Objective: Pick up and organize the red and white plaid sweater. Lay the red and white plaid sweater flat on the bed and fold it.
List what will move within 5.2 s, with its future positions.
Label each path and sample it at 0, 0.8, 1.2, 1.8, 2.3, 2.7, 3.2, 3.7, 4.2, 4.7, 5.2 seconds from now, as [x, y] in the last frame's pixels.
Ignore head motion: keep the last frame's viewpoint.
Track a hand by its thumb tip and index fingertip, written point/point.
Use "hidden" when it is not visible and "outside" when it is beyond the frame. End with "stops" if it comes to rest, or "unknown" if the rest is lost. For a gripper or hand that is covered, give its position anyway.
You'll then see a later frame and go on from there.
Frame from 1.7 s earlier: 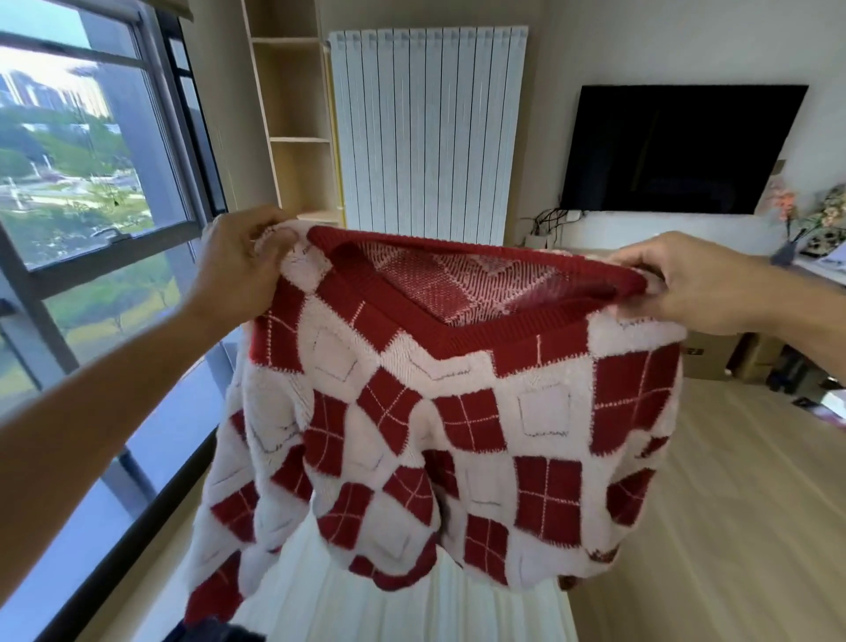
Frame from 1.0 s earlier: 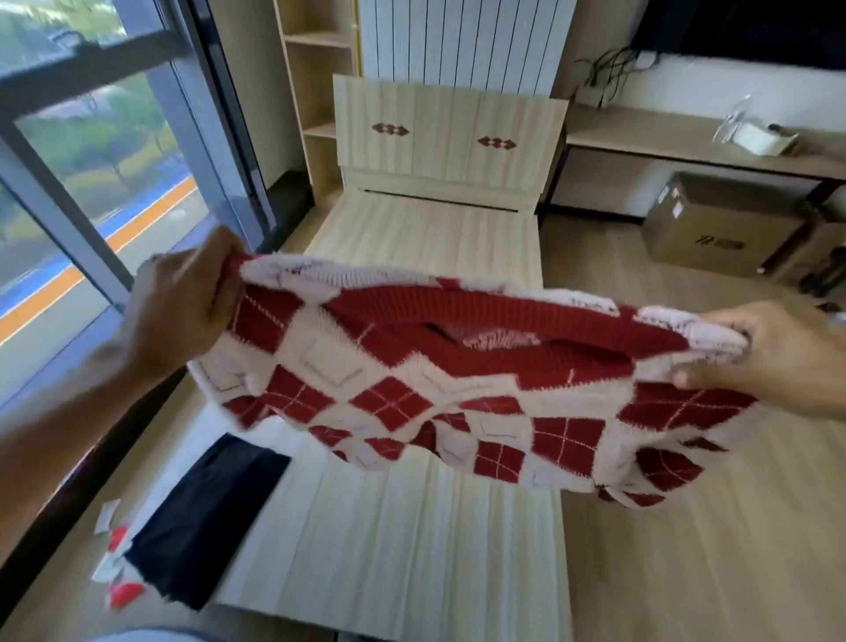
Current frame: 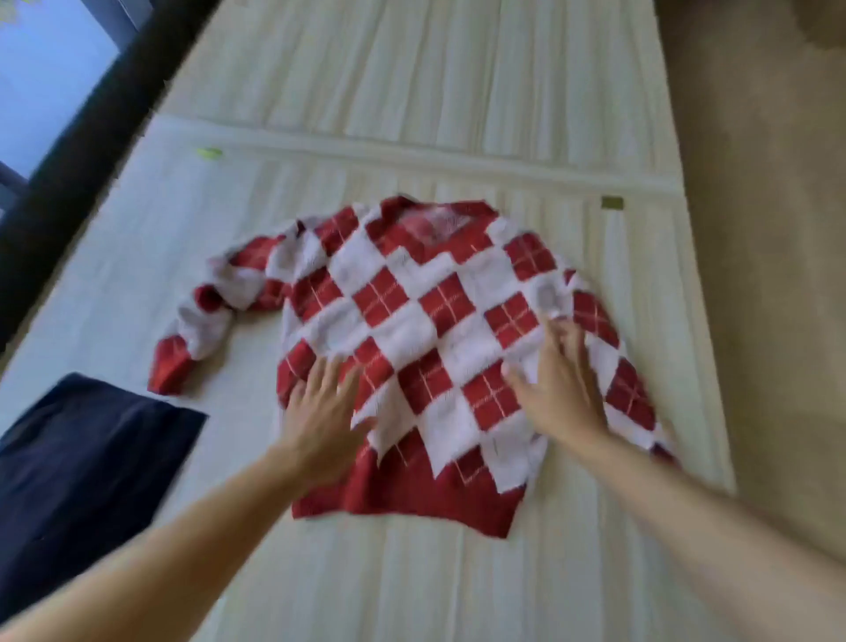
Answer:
red and white plaid sweater: [416, 357] [413, 404] [413, 422] [460, 426] [425, 426] [414, 423] [393, 413] [336, 378] [426, 417] [429, 440] [437, 401]
left hand: [374, 413]/[353, 357] [309, 527]/[341, 502] [524, 428]/[515, 396] [602, 432]/[581, 368] [490, 446]/[486, 407] [247, 376]/[239, 392] [169, 287]/[146, 302] [345, 282]/[389, 246] [403, 352]/[398, 315] [395, 341]/[385, 287] [369, 306]/[362, 287]
right hand: [504, 365]/[542, 311] [568, 592]/[564, 544] [679, 487]/[712, 480] [811, 327]/[806, 332] [475, 244]/[475, 248] [432, 363]/[440, 328] [407, 387]/[403, 348] [460, 177]/[419, 215] [533, 344]/[562, 305] [509, 362]/[530, 317] [552, 354]/[567, 335]

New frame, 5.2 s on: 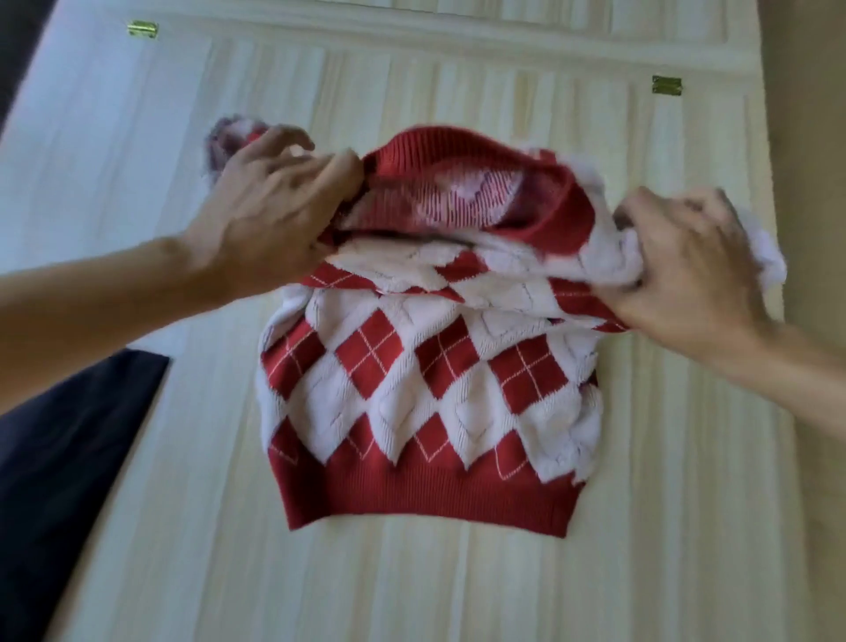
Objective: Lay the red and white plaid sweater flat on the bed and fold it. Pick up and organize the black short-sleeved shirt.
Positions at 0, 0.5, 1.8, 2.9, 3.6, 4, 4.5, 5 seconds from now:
red and white plaid sweater: [443, 331] [435, 495] hidden hidden hidden hidden hidden hidden
left hand: [345, 204]/[335, 177] [345, 401]/[332, 341] outside outside outside unknown
right hand: [600, 269]/[626, 239] [513, 434]/[535, 376] [38, 360]/[50, 351] outside outside unknown

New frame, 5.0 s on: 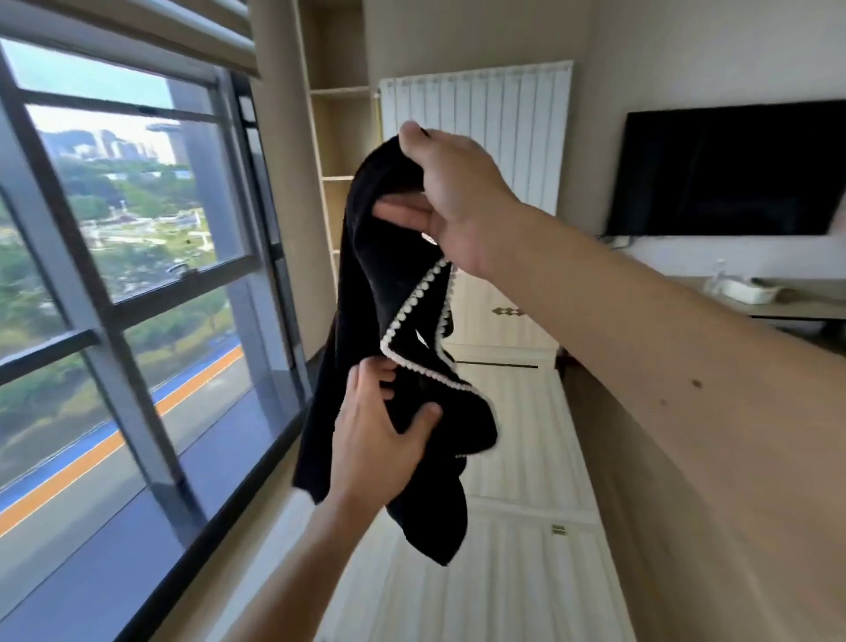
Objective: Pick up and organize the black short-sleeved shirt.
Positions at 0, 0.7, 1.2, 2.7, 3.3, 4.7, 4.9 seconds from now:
black short-sleeved shirt with white collar trim: [390, 364] [578, 373] [579, 399] [569, 464] [547, 562] outside outside
left hand: [447, 406]/[402, 369] [574, 191]/[603, 212] [469, 231]/[499, 222] [430, 265]/[464, 284] [411, 506]/[411, 455] outside outside
right hand: [402, 131]/[395, 145] [610, 131]/[639, 97] [708, 127]/[736, 110] [741, 243]/[730, 267] [750, 588]/[670, 483] outside outside

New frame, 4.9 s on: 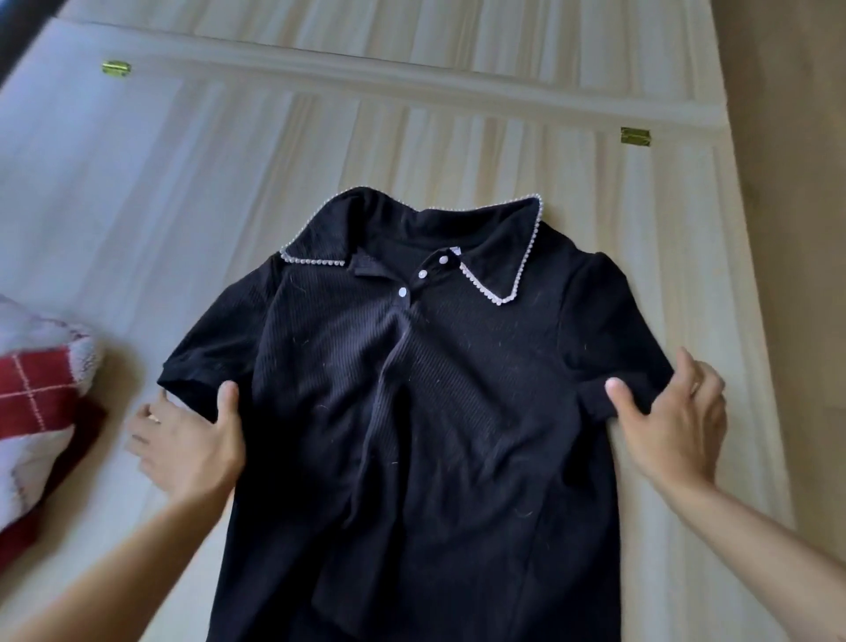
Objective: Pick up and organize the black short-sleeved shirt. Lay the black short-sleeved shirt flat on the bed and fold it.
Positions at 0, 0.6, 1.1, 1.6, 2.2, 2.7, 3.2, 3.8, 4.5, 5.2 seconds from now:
black short-sleeved shirt with white collar trim: [423, 430] [366, 410] [362, 406] [356, 407] [343, 460] [349, 487] [328, 482] [347, 471] [367, 485] [356, 475]
left hand: [242, 389]/[199, 398] [298, 451]/[271, 427] outside/[243, 524] [184, 553]/[158, 511] [67, 609]/[34, 634] outside [425, 558]/[403, 471] [442, 592]/[406, 486] [421, 551]/[393, 479] [147, 338]/[147, 335]
right hand: [608, 391]/[661, 368] [583, 427]/[598, 422] [435, 630]/[462, 583] outside/[406, 612] [580, 630]/[579, 616] outside [587, 410]/[595, 416] [658, 375]/[664, 375] [498, 368]/[491, 314] [367, 430]/[369, 360]

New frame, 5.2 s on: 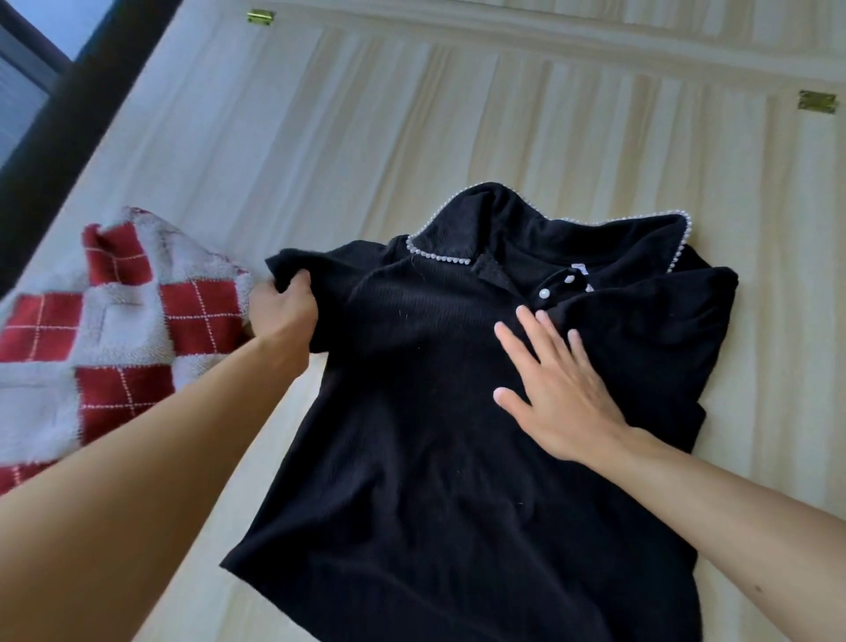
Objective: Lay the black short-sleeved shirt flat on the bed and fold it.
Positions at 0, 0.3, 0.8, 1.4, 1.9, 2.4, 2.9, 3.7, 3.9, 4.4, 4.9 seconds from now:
black short-sleeved shirt with white collar trim: [489, 430] [490, 426] [530, 444] [534, 445] [523, 441] [518, 427] [514, 438] [494, 513] [497, 497] [469, 492] [473, 473]
left hand: [302, 278]/[297, 275] [309, 263]/[313, 209] [457, 390]/[444, 310] [424, 454]/[366, 439] [452, 210]/[462, 208] [478, 299]/[487, 209] [482, 243]/[483, 222] [450, 463]/[432, 389] [446, 459]/[430, 368] outside/[469, 616] [385, 595]/[463, 584]
right hand: [501, 389]/[508, 320] [495, 405]/[502, 326] [587, 379]/[599, 320] [568, 391]/[595, 331] [544, 374]/[559, 313] [601, 304]/[621, 216] [641, 289]/[653, 271] [546, 488]/[563, 416] [591, 505]/[617, 434] outside/[573, 611] [603, 594]/[576, 574]

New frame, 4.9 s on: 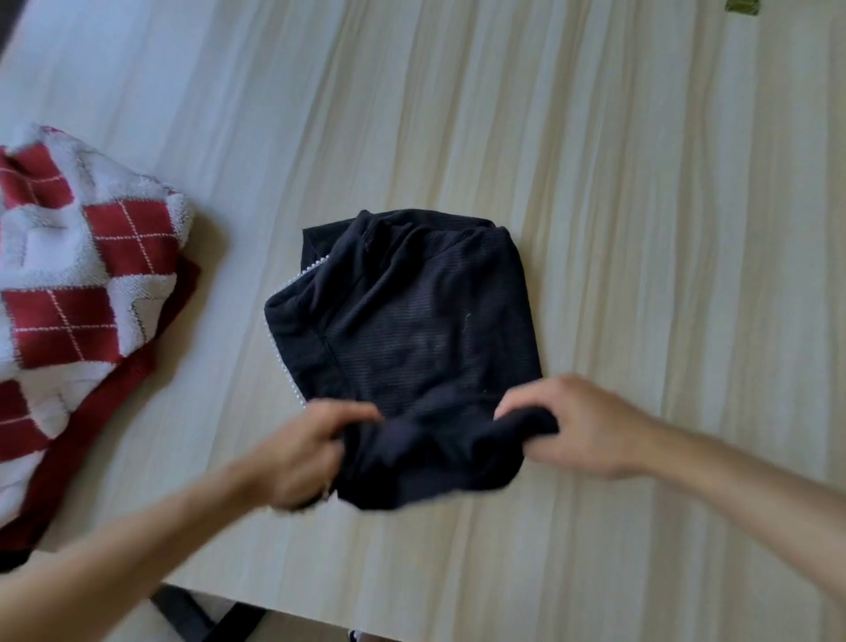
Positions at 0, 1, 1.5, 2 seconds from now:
black short-sleeved shirt with white collar trim: [410, 357] [394, 290] outside outside
left hand: [331, 465]/[401, 447] [341, 280]/[293, 299] outside outside
right hand: [528, 448]/[506, 436] [437, 255]/[446, 266] outside outside

